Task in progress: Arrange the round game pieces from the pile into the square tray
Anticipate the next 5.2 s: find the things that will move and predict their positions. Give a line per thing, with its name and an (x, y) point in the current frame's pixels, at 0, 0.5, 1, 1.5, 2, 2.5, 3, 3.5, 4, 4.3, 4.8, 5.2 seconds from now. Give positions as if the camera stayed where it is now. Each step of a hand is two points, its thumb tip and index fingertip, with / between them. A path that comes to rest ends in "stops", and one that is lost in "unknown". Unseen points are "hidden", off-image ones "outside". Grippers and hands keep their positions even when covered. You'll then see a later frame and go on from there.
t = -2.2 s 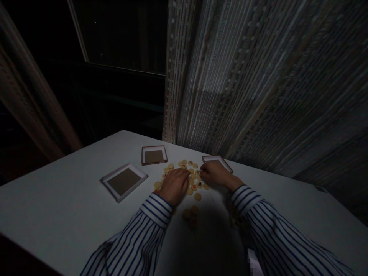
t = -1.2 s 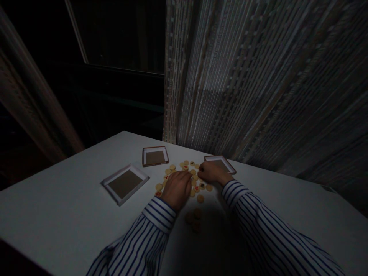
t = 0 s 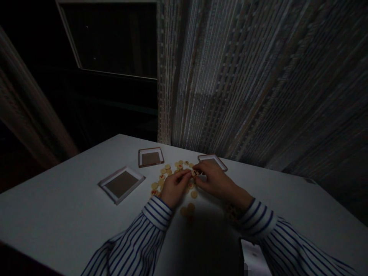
round wooden game piece with black character: (194, 174) (197, 177) (201, 180) (215, 187) (236, 187) (248, 184) (246, 188) (241, 186) (243, 187) (245, 189) (246, 194) (244, 196)
left hand: (190, 174)/(192, 172) (195, 177)/(195, 173) (199, 182)/(197, 178) (214, 186)/(209, 184) (236, 190)/(231, 179) (249, 186)/(243, 181) (247, 189)/(241, 185) (241, 189)/(237, 184) (230, 193)/(229, 190) (229, 197)/(228, 193) (227, 200)/(229, 196) (228, 200)/(230, 197)
right hand: (195, 178)/(191, 171) (198, 182)/(195, 174) (205, 187)/(198, 178) (220, 193)/(214, 182) (243, 193)/(237, 185) (251, 192)/(247, 182) (251, 192)/(244, 183) (244, 193)/(238, 183) (246, 193)/(239, 183) (248, 193)/(242, 188) (248, 196)/(245, 196) (247, 199)/(245, 199)

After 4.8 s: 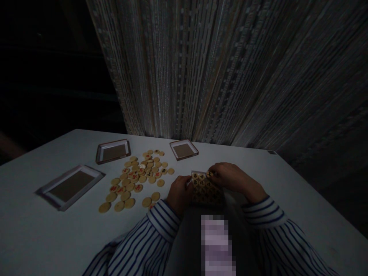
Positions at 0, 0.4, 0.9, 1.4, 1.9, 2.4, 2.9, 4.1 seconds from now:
left hand: (192, 183)/(195, 179) (192, 183)/(196, 179) (192, 183)/(195, 179) (191, 183)/(194, 179) (191, 184)/(194, 179) (190, 184)/(194, 179) (191, 184)/(194, 178) (192, 201)/(194, 191)
right hand: (211, 176)/(210, 176) (211, 178)/(211, 178) (211, 178)/(211, 178) (211, 178)/(212, 179) (212, 178)/(212, 179) (211, 178)/(212, 179) (213, 175)/(214, 177) (227, 208)/(221, 189)

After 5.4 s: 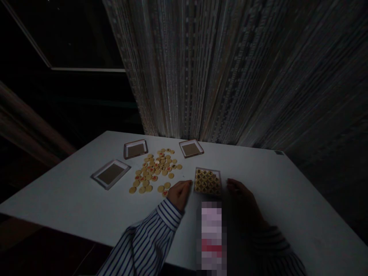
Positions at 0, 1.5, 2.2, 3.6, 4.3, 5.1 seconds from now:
left hand: (188, 184)/(193, 183) (150, 154)/(152, 151) (151, 159)/(152, 156) (151, 159)/(152, 155) (152, 159)/(153, 155) (156, 159)/(158, 156)
right hand: (229, 186)/(227, 181) (186, 160)/(184, 157) (170, 152)/(171, 151) (166, 151)/(167, 150) (166, 149)/(164, 148) (161, 153)/(161, 151)

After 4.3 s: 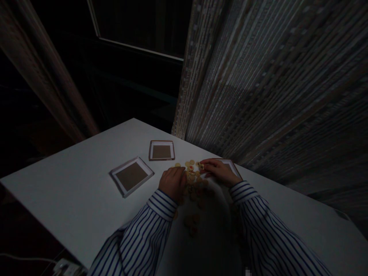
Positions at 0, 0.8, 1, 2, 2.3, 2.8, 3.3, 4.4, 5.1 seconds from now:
round wooden game piece: (201, 167) (199, 171) (197, 173) (196, 173) (204, 168) hidden hidden hidden hidden
left hand: (184, 174)/(185, 169) (190, 177)/(192, 173) (192, 178)/(194, 172) (194, 175)/(193, 172) (187, 170)/(186, 168) (180, 168)/(180, 166) (177, 167)/(177, 164) (173, 167)/(174, 165) (175, 171)/(177, 170)
right hand: (203, 167)/(201, 164) (200, 174)/(198, 169) (199, 175)/(196, 170) (197, 178)/(193, 171) (205, 172)/(203, 166) (205, 172)/(204, 174) (191, 169)/(192, 167) (195, 169)/(195, 169) (192, 174)/(193, 174)

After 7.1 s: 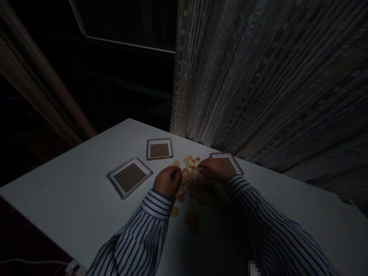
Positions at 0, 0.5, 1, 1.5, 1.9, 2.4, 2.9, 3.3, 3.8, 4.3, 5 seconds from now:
round wooden game piece with black character: (199, 169) (199, 164) (197, 166) (190, 172) (189, 172) (186, 173) (192, 179) (202, 189) (222, 213) (241, 238) (270, 247)
left hand: (179, 172)/(182, 171) (181, 173)/(183, 173) (183, 173)/(185, 171) (190, 175)/(190, 169) (191, 174)/(190, 168) (189, 173)/(186, 170) (191, 175)/(194, 172) (200, 186)/(201, 183) (228, 225)/(220, 203) (247, 245)/(236, 223) (276, 251)/(264, 233)
right hand: (201, 171)/(197, 169) (200, 165)/(198, 165) (198, 165)/(196, 167) (192, 170)/(190, 173) (191, 170)/(191, 172) (190, 175)/(186, 173) (196, 183)/(192, 177) (199, 193)/(203, 190) (226, 211)/(224, 213) (252, 248)/(239, 236) (278, 259)/(265, 241)

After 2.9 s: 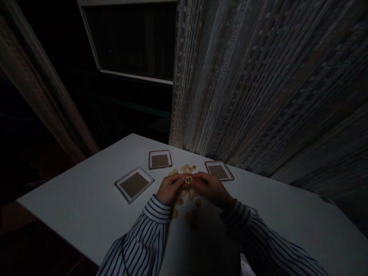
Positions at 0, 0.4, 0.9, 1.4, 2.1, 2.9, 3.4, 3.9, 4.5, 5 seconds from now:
round wooden game piece with black character: (189, 180) (196, 187) (211, 204) (226, 221) (247, 227) (264, 216) (264, 209) (260, 214) hidden hidden
left hand: (187, 177)/(190, 175) (194, 184)/(195, 183) (215, 211)/(211, 197) (228, 224)/(223, 212) (249, 226)/(244, 218) (253, 216)/(251, 215) (236, 219)/(236, 215) stops
right hand: (191, 183)/(188, 179) (194, 190)/(197, 188) (214, 201)/(214, 204) (233, 227)/(225, 220) (253, 235)/(244, 224) (267, 225)/(262, 213) (268, 214)/(264, 207) (261, 217)/(257, 214) stops

